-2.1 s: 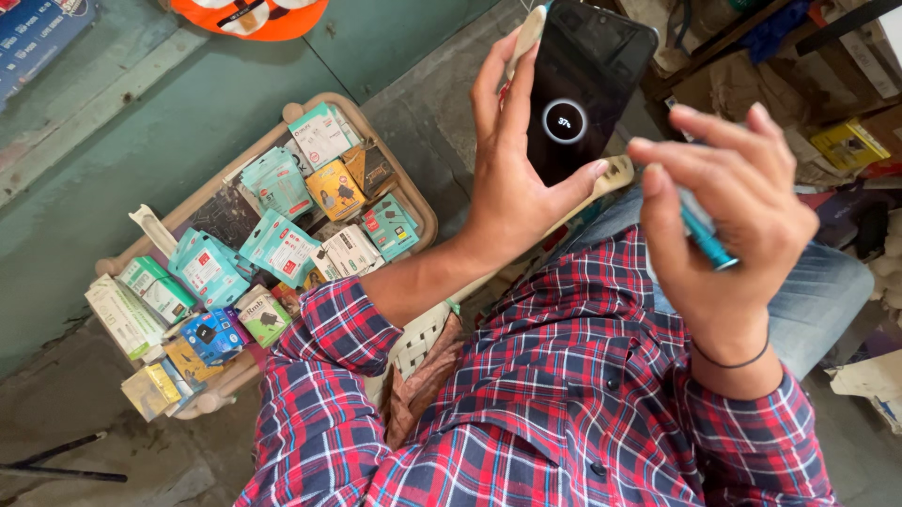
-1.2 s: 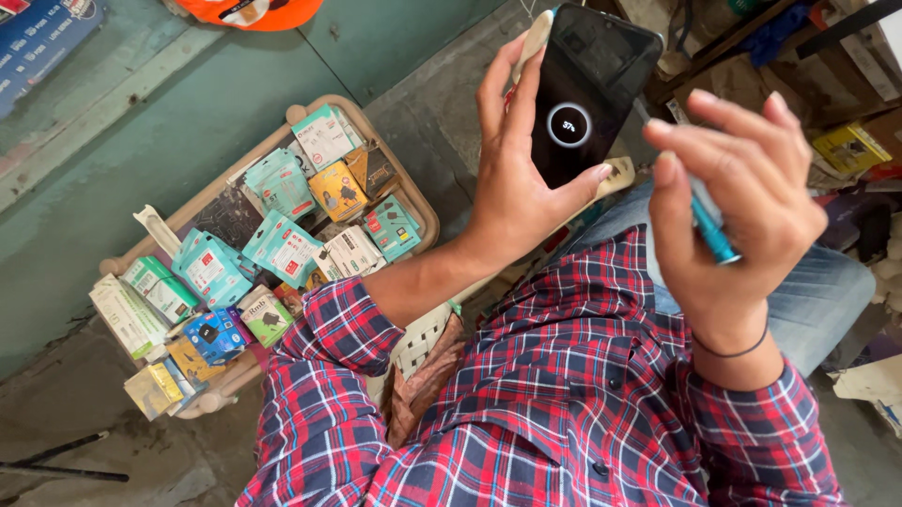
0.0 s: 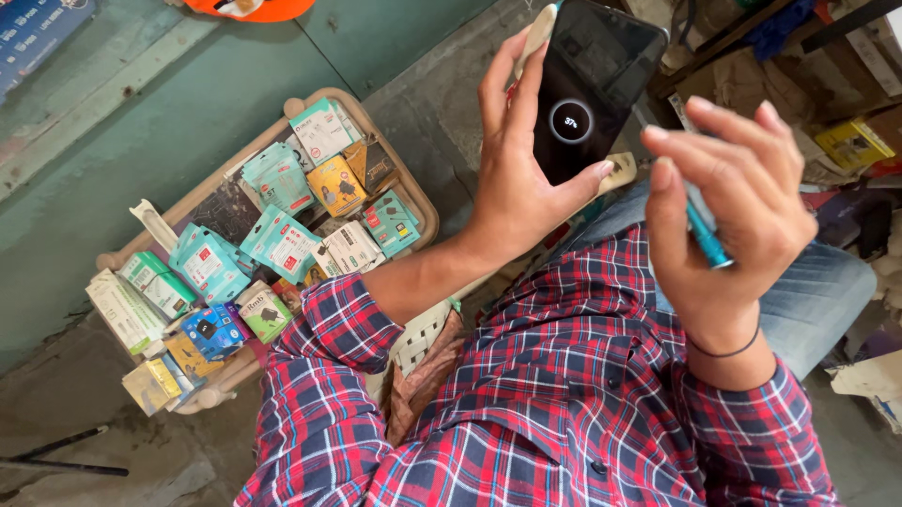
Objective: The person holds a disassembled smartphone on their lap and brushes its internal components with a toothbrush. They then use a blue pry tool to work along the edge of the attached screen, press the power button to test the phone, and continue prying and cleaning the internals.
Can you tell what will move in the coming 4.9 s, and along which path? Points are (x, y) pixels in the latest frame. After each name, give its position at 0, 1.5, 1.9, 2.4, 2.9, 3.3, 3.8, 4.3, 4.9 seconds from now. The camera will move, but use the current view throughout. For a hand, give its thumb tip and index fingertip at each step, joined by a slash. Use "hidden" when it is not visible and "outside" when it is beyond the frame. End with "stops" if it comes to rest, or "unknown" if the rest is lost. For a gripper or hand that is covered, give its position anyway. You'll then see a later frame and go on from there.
black smartphone with open back: (592, 92) (603, 97) (608, 99) (618, 107) (627, 116) (629, 118) (634, 120) stops
red and white toothbrush: (531, 45) (541, 54) (545, 52) (547, 61) (538, 77) (539, 79) stops
blue precision screwdriver: (695, 220) (751, 181) (768, 157) (804, 160) (806, 165) (810, 159) (813, 150) (819, 149) (823, 142)
white charging cable: hidden hidden hidden (564, 15) (552, 25) (552, 29) (544, 36) stops
left hand: (605, 168)/(536, 47) (614, 175)/(550, 53) (610, 176)/(553, 55) (612, 179)/(561, 62) (612, 179)/(569, 69) (610, 175)/(575, 74) (607, 180)/(581, 82) stops
right hand: (671, 156)/(655, 147) (732, 129)/(720, 102) (713, 123)/(746, 94) (743, 147)/(753, 115) (752, 157)/(750, 130) (762, 156)/(754, 129) (771, 160)/(762, 144) (775, 154)/(764, 133) (772, 130)/(772, 110)

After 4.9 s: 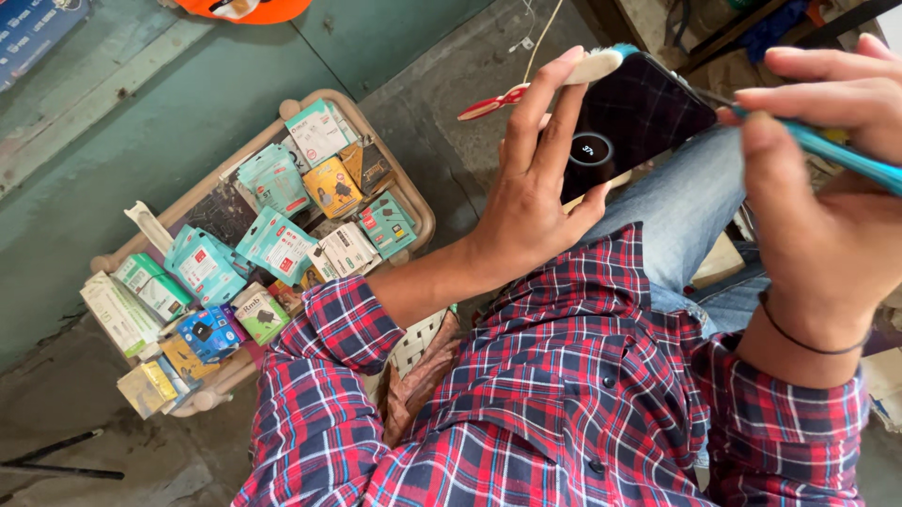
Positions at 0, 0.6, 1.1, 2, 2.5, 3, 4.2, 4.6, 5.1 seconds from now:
black smartphone with open back: (630, 124) (611, 108) (550, 122) (560, 128) (556, 126) (506, 109) (580, 91) (586, 83) (568, 88)
red and white toothbrush: (536, 87) (547, 61) (593, 108) (614, 57) (605, 108) (568, 86) (541, 21) (541, 21) (525, 23)
blue precision screwdriver: (815, 144) (778, 177) (669, 197) (609, 177) (693, 182) (605, 229) (614, 226) (617, 229) (610, 216)
white charging cable: (538, 42) (567, 16) (610, 161) (603, 14) (561, 243) (591, 123) hidden hidden hidden
left hand: (604, 185)/(579, 84) (605, 181)/(560, 58) (515, 183)/(597, 75) (513, 106)/(597, 85) (491, 85)/(605, 75) (432, 73)/(565, 32) (624, 152)/(551, 44) (634, 149)/(552, 47) (616, 132)/(548, 39)
right hand: (764, 132)/(764, 112) (769, 154)/(744, 147) (563, 203)/(638, 169) (542, 185)/(578, 161) (606, 162)/(658, 161) (530, 225)/(578, 225) (564, 214)/(597, 211) (564, 214)/(601, 215) (556, 217)/(593, 220)

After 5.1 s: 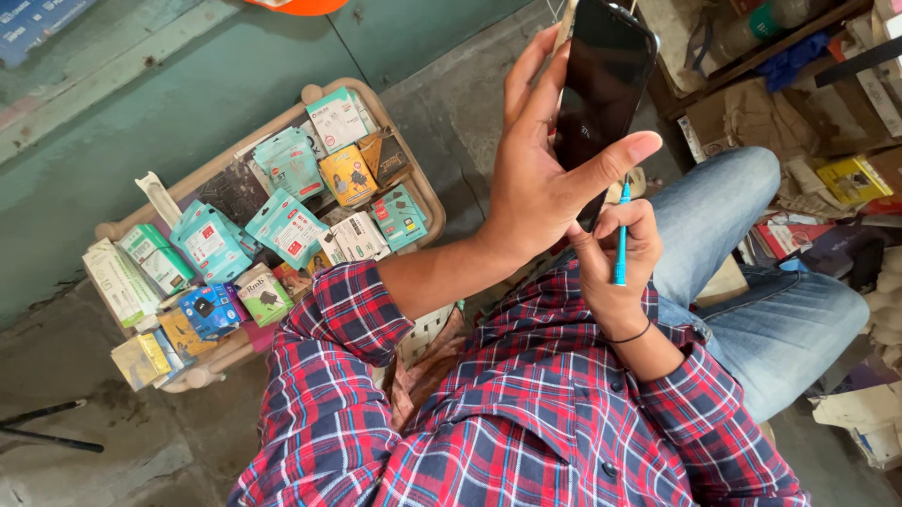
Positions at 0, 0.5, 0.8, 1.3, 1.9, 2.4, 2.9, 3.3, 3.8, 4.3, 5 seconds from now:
black smartphone with open back: (600, 96) (615, 84) (627, 90) (596, 150) (611, 163) (613, 166) (670, 142) (651, 116) (532, 108) (510, 105) (523, 110)
red and white toothbrush: (565, 28) (562, 17) (587, 29) (669, 84) (695, 100) (701, 108) (652, 78) (645, 73) (597, 88) (587, 86) (597, 88)
blue precision screwdriver: (623, 228) (666, 208) (722, 208) (749, 163) (752, 152) (775, 168) (816, 193) (776, 211) (669, 254) (601, 270) (602, 267)
white charging cable: hidden hidden (651, 195) (697, 73) (722, 54) (713, 43) (687, 210) (660, 164) (659, 131) (606, 112) (619, 95)
left hand: (644, 143)/(584, 46) (655, 152)/(565, 31) (650, 170)/(583, 50) (548, 115)/(641, 142) (566, 138)/(641, 180) (564, 137)/(647, 184) (676, 234)/(651, 97) (632, 184)/(640, 87) (478, 77)/(586, 38) (448, 73)/(535, 18) (458, 82)/(578, 22)
right hand: (569, 224)/(605, 230) (626, 195)/(652, 198) (669, 179)/(710, 191) (633, 134)/(731, 149) (667, 135)/(743, 139) (671, 144)/(766, 141) (753, 167)/(806, 185) (743, 189)/(748, 193) (624, 230)/(631, 210) (565, 250)/(552, 256) (561, 237)/(549, 253)

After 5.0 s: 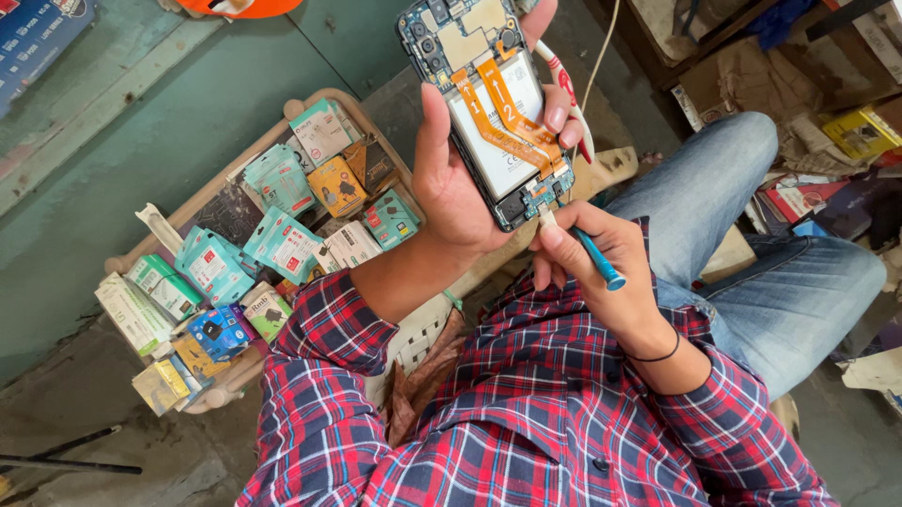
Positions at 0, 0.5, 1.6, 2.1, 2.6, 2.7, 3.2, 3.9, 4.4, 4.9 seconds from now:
black smartphone with open back: (488, 107) (499, 112) (599, 87) (601, 83) (602, 82) (602, 81) (612, 87) (621, 94) (601, 86) (590, 86)
red and white toothbrush: (560, 76) (565, 81) (554, 24) (551, 24) (548, 25) (549, 25) (557, 30) (565, 34) (538, 32) (526, 33)
blue precision screwdriver: (593, 255) (593, 254) (723, 198) (748, 206) (739, 204) (732, 204) (703, 197) (698, 200) (650, 226) (603, 237)
left hand: (414, 88)/(535, 9) (437, 106)/(556, 23) (636, 173)/(557, 43) (644, 173)/(553, 42) (644, 164)/(550, 39) (643, 165)/(551, 40) (647, 173)/(559, 44) (651, 182)/(565, 49) (640, 155)/(542, 38) (636, 152)/(530, 41)
right hand: (549, 228)/(539, 246) (551, 229)/(542, 248) (703, 189)/(694, 176) (792, 176)/(702, 198) (701, 176)/(675, 184) (690, 181)/(669, 175) (657, 208)/(656, 150) (626, 210)/(656, 156) (581, 211)/(612, 192) (565, 215)/(584, 211)

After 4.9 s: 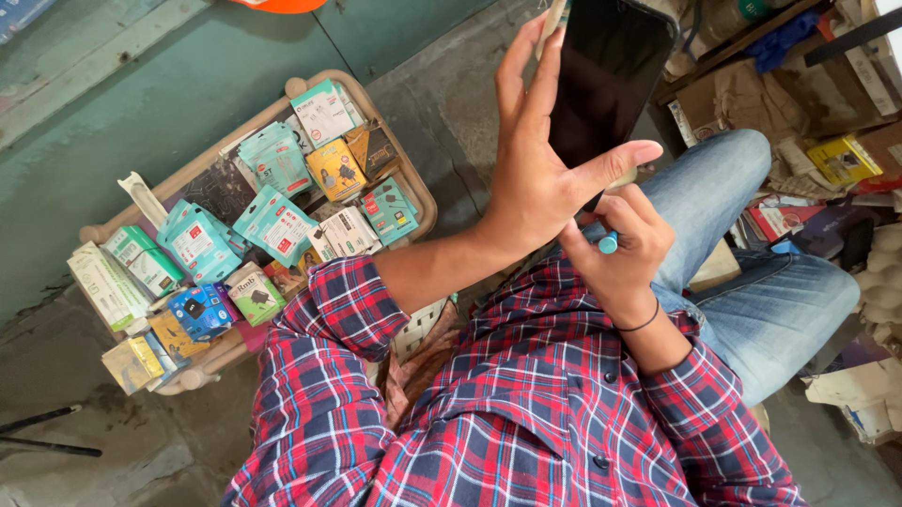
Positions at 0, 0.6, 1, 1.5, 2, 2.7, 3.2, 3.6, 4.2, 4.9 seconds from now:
black smartphone with open back: (609, 87) (605, 90) (602, 92) (611, 94) (598, 98) (573, 122) (573, 125) (574, 125) (590, 125) (646, 112)
red and white toothbrush: (551, 28) (551, 32) (550, 34) (557, 32) (583, 25) (609, 86) (615, 92) (616, 93) (618, 91) (619, 59)
blue precision screwdriver: (603, 239) (602, 242) (602, 243) (603, 241) (689, 218) (650, 214) (647, 221) (647, 223) (641, 229) (685, 196)
white charging cable: hidden hidden hidden hidden (638, 23) (633, 79) (638, 73) (637, 72) (657, 19) (632, 8)
right hand: (567, 215)/(587, 212) (570, 217)/(592, 222) (565, 212)/(588, 216) (571, 215)/(593, 222) (635, 225)/(661, 144) (594, 243)/(615, 98) (582, 244)/(610, 103) (586, 244)/(610, 106) (583, 237)/(615, 110) (637, 223)/(644, 121)

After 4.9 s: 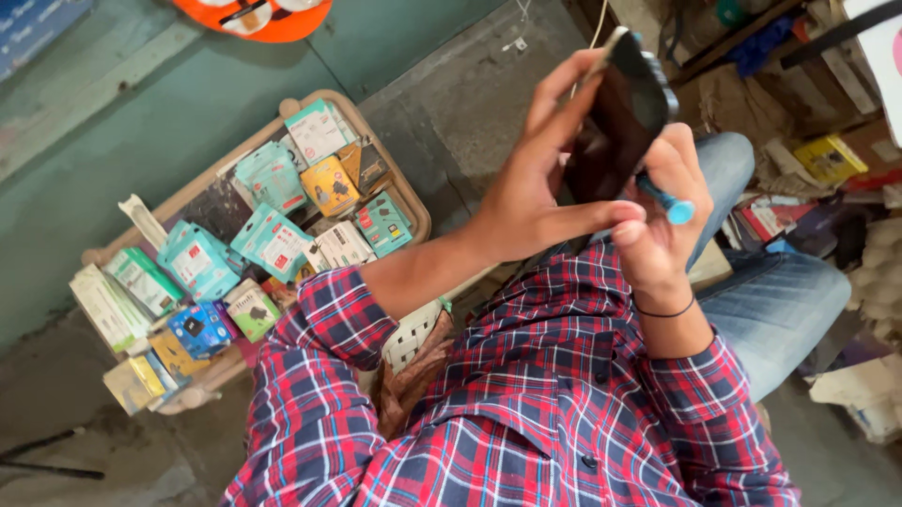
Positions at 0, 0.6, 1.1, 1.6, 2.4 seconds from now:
white charging cable: (600, 23) (590, 34) stops
left hand: (629, 216)/(600, 75) (650, 196)/(609, 77) (644, 197)/(604, 78) stops
right hand: (616, 226)/(620, 128) (637, 195)/(641, 103) (635, 197)/(632, 101) (634, 195)/(628, 100) (635, 199)/(625, 105)

